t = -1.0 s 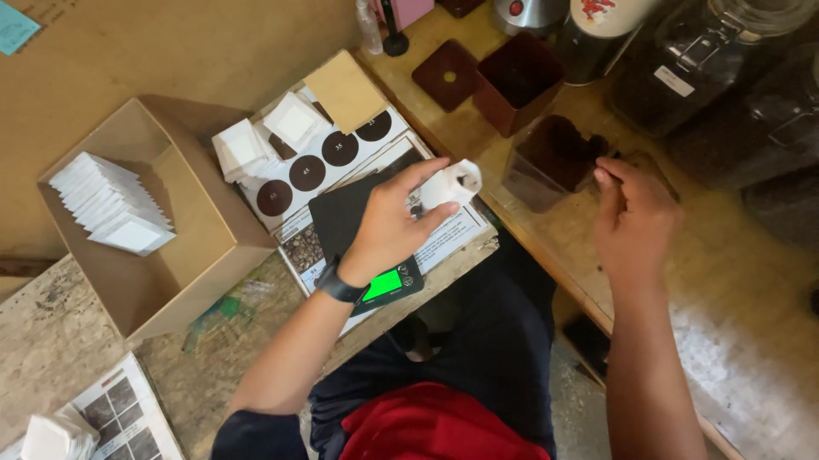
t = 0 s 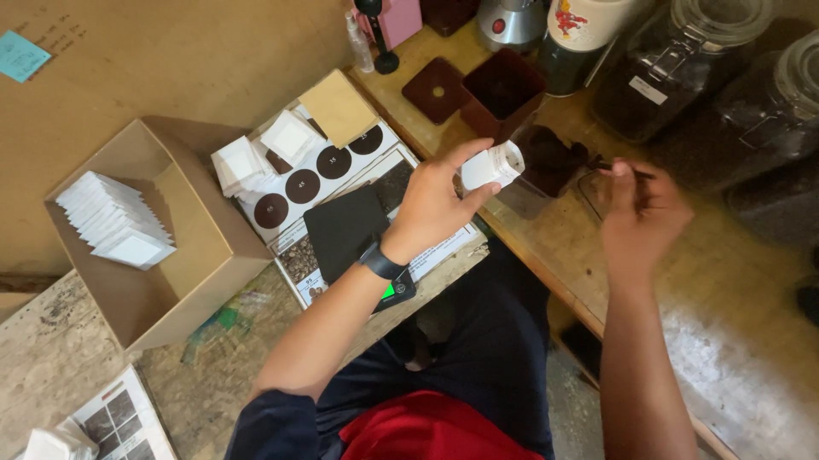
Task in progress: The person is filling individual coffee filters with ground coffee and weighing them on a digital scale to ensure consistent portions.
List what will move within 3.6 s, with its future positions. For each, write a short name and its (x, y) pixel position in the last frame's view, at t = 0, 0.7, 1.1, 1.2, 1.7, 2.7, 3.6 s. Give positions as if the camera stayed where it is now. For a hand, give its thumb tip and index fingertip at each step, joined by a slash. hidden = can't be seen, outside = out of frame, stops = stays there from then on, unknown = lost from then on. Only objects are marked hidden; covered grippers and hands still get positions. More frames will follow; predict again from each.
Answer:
white drip coffee filter bag: (491, 166) (519, 159) (544, 151) (542, 151) (508, 156) (348, 237) (339, 241)
black coffee scoop: (604, 166) (632, 158) (633, 156) (635, 159) (649, 153) (589, 173) (579, 170)
left hand: (496, 187)/(492, 143) (521, 178)/(516, 130) (547, 171)/(542, 123) (547, 170)/(539, 123) (515, 176)/(500, 133) (354, 257)/(343, 216) (356, 262)/(330, 215)
right hand: (621, 165)/(615, 167) (683, 151)/(666, 161) (668, 157)/(654, 155) (668, 165)/(653, 158) (694, 165)/(684, 163) (605, 182)/(620, 175) (585, 224)/(599, 216)

